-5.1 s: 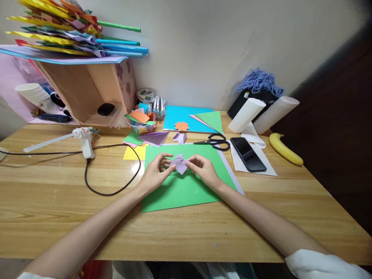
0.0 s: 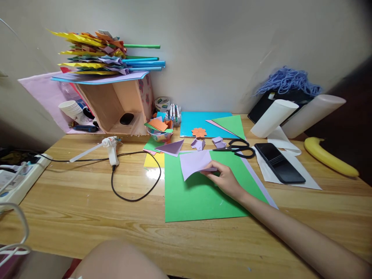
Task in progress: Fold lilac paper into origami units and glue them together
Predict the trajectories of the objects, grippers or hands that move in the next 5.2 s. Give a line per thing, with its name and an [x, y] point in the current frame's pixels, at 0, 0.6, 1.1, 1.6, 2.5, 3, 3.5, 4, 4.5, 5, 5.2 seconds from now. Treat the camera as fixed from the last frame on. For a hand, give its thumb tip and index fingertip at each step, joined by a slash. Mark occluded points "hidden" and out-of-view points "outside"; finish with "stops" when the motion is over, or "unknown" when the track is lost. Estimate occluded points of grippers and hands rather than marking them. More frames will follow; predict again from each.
square lilac paper sheet: [195, 164] [196, 161] [196, 161] [197, 162] [194, 173] [196, 175] stops
right hand: [203, 172]/[205, 174] [203, 172]/[204, 173] [205, 169]/[208, 173] [204, 170]/[208, 174] [202, 177]/[201, 179] [202, 174]/[201, 176] [203, 172]/[205, 174] [204, 172]/[208, 171] [205, 171]/[209, 170] [205, 169]/[208, 165] [205, 170]/[208, 166]

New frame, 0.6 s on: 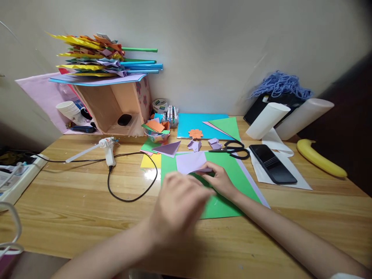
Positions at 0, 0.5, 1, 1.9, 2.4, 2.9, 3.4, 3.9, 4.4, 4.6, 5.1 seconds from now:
square lilac paper sheet: [191, 162] [192, 162] [192, 163] [189, 174] [191, 175] stops
left hand: [196, 190]/[205, 185] [172, 161]/[170, 161] [176, 165]/[175, 165] [189, 178]/[191, 182] [182, 167]/[190, 174] [192, 179]/[190, 178] [190, 176]/[188, 180] [188, 174]/[188, 178] stops
right hand: [199, 173]/[199, 174] [200, 170]/[203, 173] [199, 171]/[204, 175] [197, 178]/[196, 180] [197, 175]/[196, 177] [198, 173]/[200, 174] [199, 172]/[203, 172] [200, 171]/[204, 171] stops

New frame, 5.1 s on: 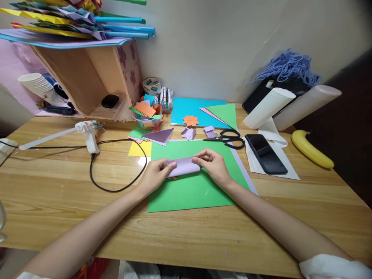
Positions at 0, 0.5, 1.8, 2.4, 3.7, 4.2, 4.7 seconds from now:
square lilac paper sheet: [183, 167] [182, 178] [183, 171] [182, 172] [181, 169] [181, 175] [180, 171]
left hand: [178, 164]/[177, 170] [179, 174]/[169, 182] [178, 167]/[179, 173] [179, 166]/[178, 176] [178, 164]/[175, 175] [181, 168]/[171, 179] [179, 165]/[176, 177]
right hand: [192, 159]/[197, 158] [189, 167]/[193, 166] [181, 176]/[183, 179] [184, 169]/[187, 177] [188, 164]/[187, 177] [190, 161]/[189, 174] [185, 169]/[189, 181]

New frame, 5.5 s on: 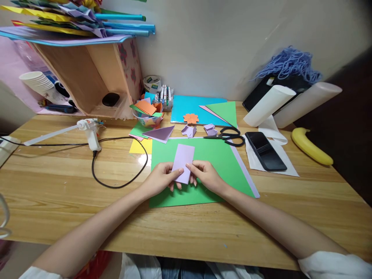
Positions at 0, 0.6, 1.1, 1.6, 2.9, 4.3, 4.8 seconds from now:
square lilac paper sheet: [183, 164] [184, 160] [183, 159] [183, 159] [188, 158] [179, 157] [168, 148]
left hand: [187, 170]/[185, 178] [186, 167]/[183, 176] [185, 166]/[181, 176] [182, 165]/[177, 177] [184, 171]/[181, 182] [175, 165]/[170, 182] [163, 156]/[157, 171]
right hand: [186, 165]/[190, 177] [182, 173]/[185, 179] [181, 173]/[185, 183] [181, 179]/[185, 185] [184, 169]/[189, 176] [189, 165]/[191, 167] [193, 158]/[194, 162]

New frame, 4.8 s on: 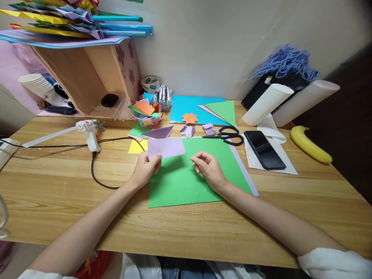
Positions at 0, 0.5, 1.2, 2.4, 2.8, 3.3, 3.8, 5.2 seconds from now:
square lilac paper sheet: [166, 148] [179, 162] [181, 158] [182, 157] [181, 157] [181, 157] [181, 158] [178, 177]
left hand: [162, 156]/[156, 171] [176, 170]/[175, 176] [166, 162]/[161, 166] [167, 156]/[170, 146] [167, 157]/[168, 148] [168, 158]/[168, 147] [168, 157]/[169, 148] [162, 172]/[175, 173]
right hand: [192, 158]/[193, 162] [186, 167]/[185, 165] [185, 165]/[185, 166] [185, 162]/[184, 163] [185, 162]/[183, 163] [185, 162]/[183, 163] [186, 162]/[183, 163] [182, 173]/[181, 172]

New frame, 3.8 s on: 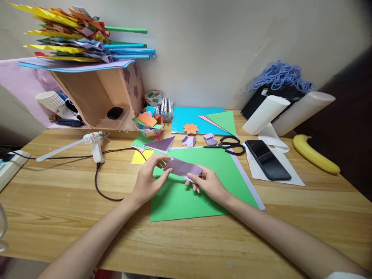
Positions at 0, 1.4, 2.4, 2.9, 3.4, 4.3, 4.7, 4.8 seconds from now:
square lilac paper sheet: [183, 169] [180, 189] [177, 177] [177, 181] [180, 184] [178, 184] [177, 174] [177, 173]
left hand: [170, 169]/[171, 160] [164, 183]/[177, 185] [174, 172]/[167, 164] [175, 174]/[168, 162] [177, 178]/[170, 161] [180, 180]/[177, 172] stops
right hand: [188, 174]/[185, 174] [185, 185]/[183, 183] unknown

